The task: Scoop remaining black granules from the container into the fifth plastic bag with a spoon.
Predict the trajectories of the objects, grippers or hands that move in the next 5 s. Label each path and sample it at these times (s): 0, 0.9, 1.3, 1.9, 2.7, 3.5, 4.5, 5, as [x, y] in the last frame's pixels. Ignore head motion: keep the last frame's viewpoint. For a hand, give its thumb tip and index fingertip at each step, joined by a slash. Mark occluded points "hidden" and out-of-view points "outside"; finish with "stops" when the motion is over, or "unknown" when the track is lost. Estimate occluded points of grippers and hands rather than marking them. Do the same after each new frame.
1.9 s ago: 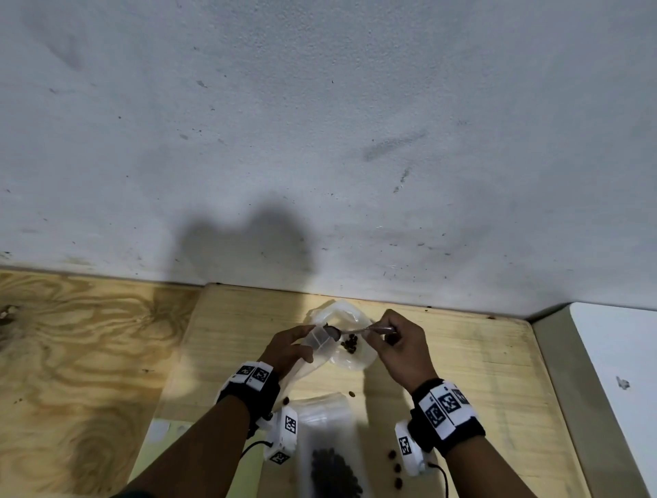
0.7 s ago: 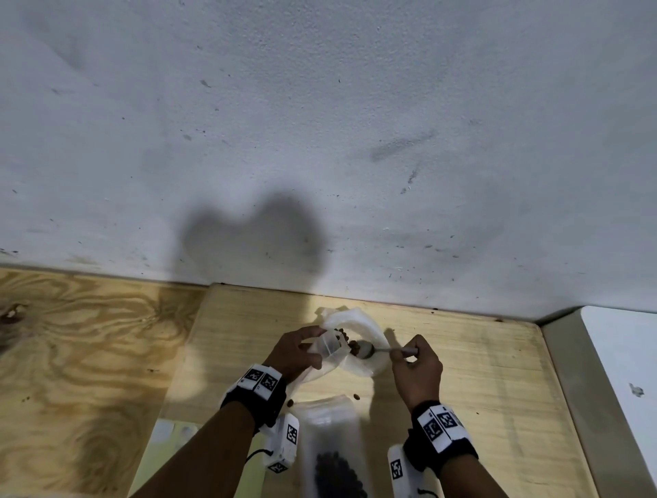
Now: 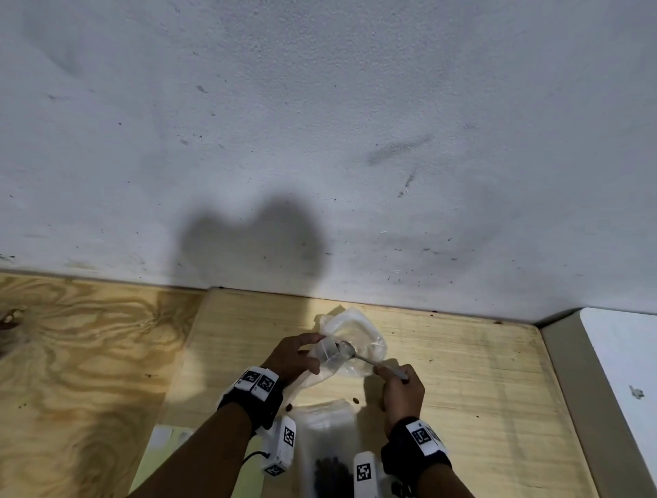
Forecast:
metal spoon: [368, 360] [373, 358] [365, 364] [368, 354] [386, 338] [372, 341] [375, 349] [376, 353]
clear zip bag of black granules: [319, 365] [315, 362] [321, 363] [307, 364] [315, 365] [321, 374] [348, 372] [350, 367]
left hand: [315, 372]/[326, 339] [312, 369]/[323, 334] [317, 370]/[328, 336] [307, 369]/[318, 342] [322, 371]/[329, 337] [330, 389]/[331, 348] [360, 363]/[325, 297] [328, 331]/[334, 329]
right hand: [377, 370]/[391, 381] [387, 363]/[398, 375] [365, 372]/[381, 385] [383, 368]/[399, 376] [405, 344]/[417, 354] [390, 346]/[403, 356] [368, 335]/[372, 328] [377, 336]/[381, 340]

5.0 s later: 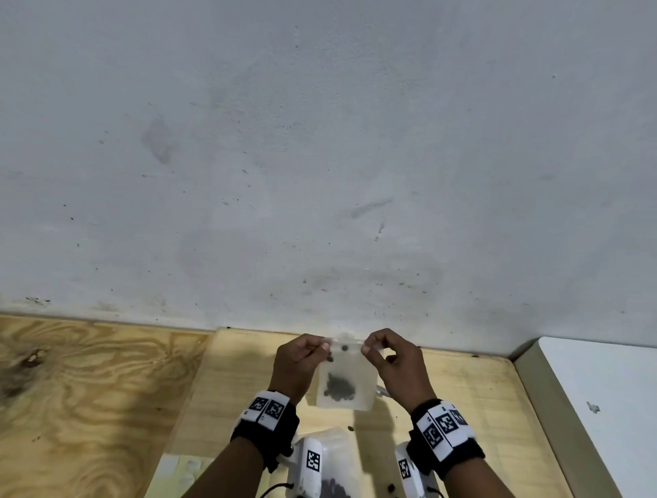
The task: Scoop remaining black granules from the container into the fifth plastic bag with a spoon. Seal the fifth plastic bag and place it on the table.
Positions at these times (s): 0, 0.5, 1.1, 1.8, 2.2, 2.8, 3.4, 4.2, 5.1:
clear zip bag of black granules: [344, 376] [340, 386] [343, 385] [351, 398] [318, 428] [168, 452] [147, 441] [151, 472] [165, 460]
left hand: [326, 347]/[330, 345] [332, 352]/[332, 356] [335, 347]/[341, 356] [332, 391]/[332, 362] [306, 427]/[316, 410] [145, 454]/[155, 436] [129, 434]/[133, 421] [133, 454]/[142, 416] [146, 437]/[150, 416]
right hand: [365, 350]/[368, 350] [360, 349]/[363, 344] [360, 353]/[370, 365] [373, 396]/[371, 377] [339, 427]/[332, 402] [207, 449]/[200, 437] [186, 459]/[195, 462] [148, 433]/[150, 419] [155, 429]/[187, 418]

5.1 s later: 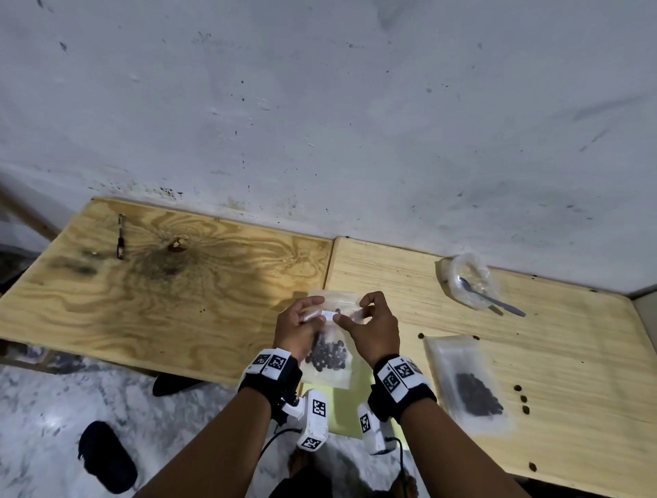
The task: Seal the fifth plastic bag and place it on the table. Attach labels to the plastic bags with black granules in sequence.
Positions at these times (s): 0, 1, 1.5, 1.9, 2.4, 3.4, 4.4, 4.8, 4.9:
clear zip bag of black granules: [331, 340] [568, 394] [592, 403] [595, 410] stops
clear zip bag of black granules: [469, 383] [469, 383] [469, 383] [463, 381] [467, 380] [327, 330] [374, 359] [386, 369] [389, 369]
small white label: [328, 315] [576, 375] [593, 388] stops
small white label: hidden hidden hidden hidden hidden hidden [374, 332] [383, 338] [387, 336]
left hand: [322, 319]/[323, 303] [577, 403]/[566, 384] [574, 388]/[572, 377] [464, 375]/[461, 366] [457, 379]/[453, 367] [321, 320]/[320, 304] [370, 330]/[375, 322] [378, 343]/[386, 327] [382, 343]/[389, 326]
right hand: [336, 313]/[360, 308] [604, 416]/[605, 406] [594, 411]/[598, 403] [489, 391]/[500, 374] [503, 380]/[508, 380] [380, 354]/[381, 352] [380, 330]/[402, 327] [392, 341]/[412, 339] [396, 339]/[414, 340]

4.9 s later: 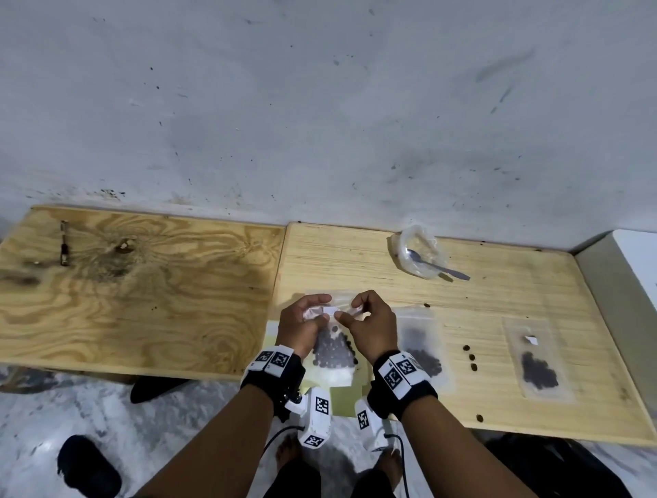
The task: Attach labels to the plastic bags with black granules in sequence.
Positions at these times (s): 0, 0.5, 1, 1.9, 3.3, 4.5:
clear zip bag of black granules: [334, 342] [416, 335] [539, 352] [539, 358] stops
clear zip bag of black granules: [421, 349] [421, 349] [421, 349] [417, 345] [289, 313] [285, 327]
small white label: [331, 311] [410, 307] [536, 330] [533, 336] stops
left hand: [324, 318]/[329, 301] [405, 322]/[407, 297] [527, 355]/[518, 337] [417, 349]/[415, 338] [283, 308]/[284, 296] [272, 311]/[277, 297]
right hand: [337, 313]/[354, 310] [429, 345]/[435, 338] [554, 358]/[558, 351] [431, 360]/[441, 354] [340, 313]/[333, 315] [301, 304]/[306, 310]

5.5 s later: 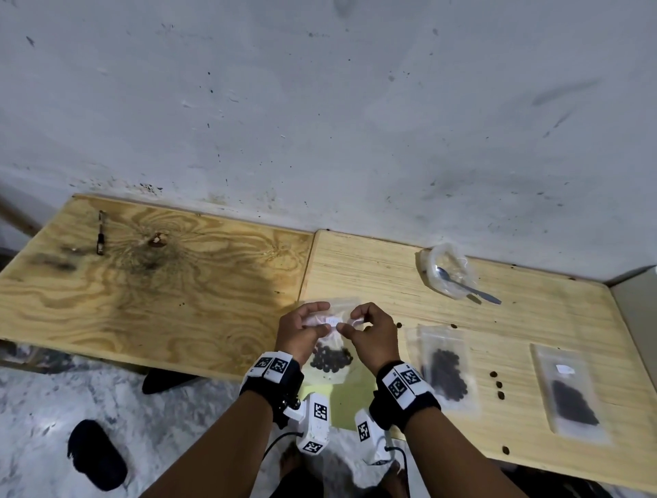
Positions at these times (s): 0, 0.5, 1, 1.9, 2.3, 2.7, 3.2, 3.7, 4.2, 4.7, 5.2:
clear zip bag of black granules: [332, 343] [387, 339] [563, 385] [572, 391] stops
clear zip bag of black granules: [447, 368] [447, 368] [447, 368] [448, 368] [441, 362] [352, 334] [287, 325] [313, 326] [331, 331] [341, 338] [345, 337]
small white label: [333, 321] [390, 320] [569, 365] [573, 370] stops
small white label: hidden hidden hidden hidden hidden hidden hidden [326, 309] [333, 306] [340, 312] [344, 311]
left hand: [331, 330]/[329, 308] [385, 331]/[388, 309] [569, 389]/[546, 370] [436, 359]/[431, 350] [430, 355]/[432, 348] [348, 330]/[354, 322] [282, 322]/[285, 311] [304, 312]/[311, 297] [325, 305]/[327, 296] [332, 312]/[338, 298] [339, 309]/[342, 294]
right hand: [338, 325]/[352, 321] [406, 354]/[412, 347] [578, 398]/[583, 388] [459, 387]/[471, 376] [464, 372]/[471, 362] [389, 342]/[383, 332] [336, 349]/[336, 351] [330, 309]/[332, 312] [334, 302]/[356, 295] [346, 310]/[362, 305] [348, 311]/[363, 301]

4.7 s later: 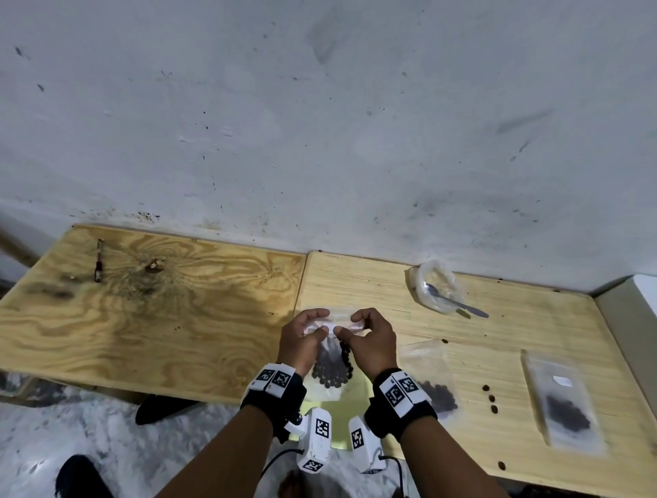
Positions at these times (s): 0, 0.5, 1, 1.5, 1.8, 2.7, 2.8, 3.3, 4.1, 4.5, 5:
clear zip bag of black granules: [333, 355] [336, 354] [367, 345] [518, 384] [564, 399] stops
clear zip bag of black granules: [432, 382] [432, 382] [432, 382] [432, 382] [432, 382] [428, 381] [429, 381] [434, 373] [271, 356] [262, 352] [296, 351]
small white label: [332, 330] [336, 329] [358, 320] [515, 359] [565, 377] stops
small white label: hidden hidden hidden [312, 366] [312, 366] [312, 366] [312, 366] [312, 366] [312, 366] [309, 366] [306, 335]
left hand: [323, 331]/[329, 317] [330, 327]/[332, 312] [356, 344]/[357, 306] [509, 393]/[503, 369] [562, 410]/[552, 382] [425, 388]/[423, 378] [427, 391]/[426, 378] [426, 376]/[435, 364] [264, 362]/[269, 345] [255, 355]/[259, 342] [281, 346]/[288, 329]
right hand: [336, 328]/[352, 322] [338, 328]/[353, 318] [383, 358]/[396, 350] [542, 400]/[546, 393] [583, 416]/[593, 408] [439, 402]/[443, 381] [437, 401]/[441, 382] [444, 392]/[449, 380] [318, 371]/[326, 360] [315, 361]/[316, 372] [313, 334]/[315, 340]

